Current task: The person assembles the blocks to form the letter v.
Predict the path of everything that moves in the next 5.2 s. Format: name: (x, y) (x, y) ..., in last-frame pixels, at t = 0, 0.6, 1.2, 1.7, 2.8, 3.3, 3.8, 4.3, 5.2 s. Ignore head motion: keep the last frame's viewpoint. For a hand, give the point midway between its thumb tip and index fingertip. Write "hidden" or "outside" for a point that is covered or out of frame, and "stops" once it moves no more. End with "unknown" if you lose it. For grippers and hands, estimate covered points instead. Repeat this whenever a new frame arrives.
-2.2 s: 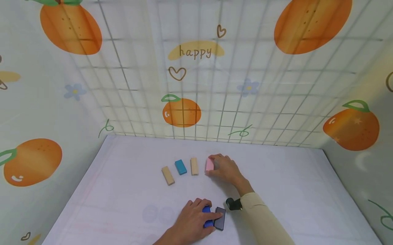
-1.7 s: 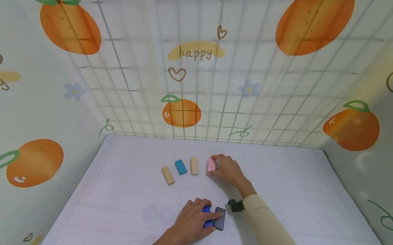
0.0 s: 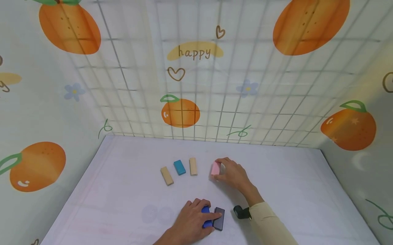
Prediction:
pink block: (216, 169) (217, 171) (219, 172) (221, 173) (220, 183) (223, 183) (223, 186) (222, 189) (222, 194)
right hand: (227, 166) (229, 169) (230, 170) (232, 171) (231, 180) (233, 181) (234, 183) (233, 186) (232, 190)

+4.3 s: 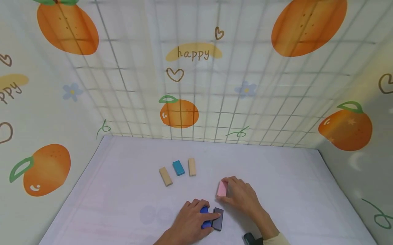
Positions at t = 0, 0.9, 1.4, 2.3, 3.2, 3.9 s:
pink block: (222, 189) (222, 194) (221, 195) (220, 199) stops
right hand: (232, 186) (232, 190) (231, 192) (229, 195) stops

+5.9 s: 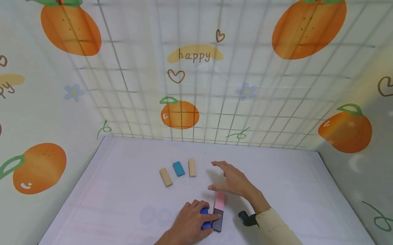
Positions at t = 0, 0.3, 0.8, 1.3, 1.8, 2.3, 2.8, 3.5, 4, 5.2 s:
right hand: (222, 173) (220, 171) (217, 170) (213, 170) (210, 170) (208, 169) (207, 168) (206, 167) (205, 167) (203, 166)

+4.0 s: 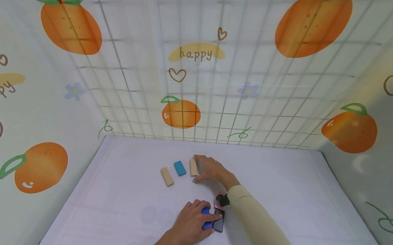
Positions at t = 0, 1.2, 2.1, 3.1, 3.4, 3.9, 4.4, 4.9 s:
plain wooden block: (193, 167) (194, 168) (194, 167) (202, 167) (205, 168) (210, 170) (216, 172) (220, 175)
right hand: (206, 166) (205, 166) (206, 165) (214, 166) (217, 167) (221, 168) (227, 170) (231, 173)

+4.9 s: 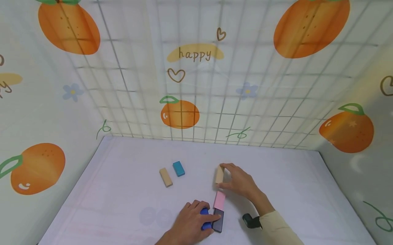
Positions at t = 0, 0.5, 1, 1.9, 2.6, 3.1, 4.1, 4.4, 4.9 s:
plain wooden block: (219, 175) (221, 177) (222, 179) (222, 182) stops
right hand: (230, 173) (232, 175) (233, 176) (232, 179) (232, 179) (232, 179) (233, 178) stops

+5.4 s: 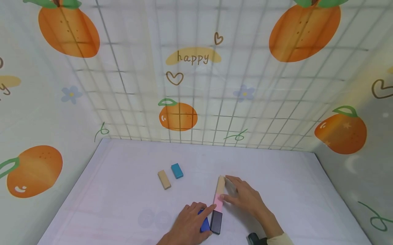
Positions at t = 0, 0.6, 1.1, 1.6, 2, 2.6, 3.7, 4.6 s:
left hand: (226, 216) (225, 215) (223, 213) (219, 211) unknown
right hand: (234, 183) (235, 188) (233, 189) (229, 192) (227, 194) unknown

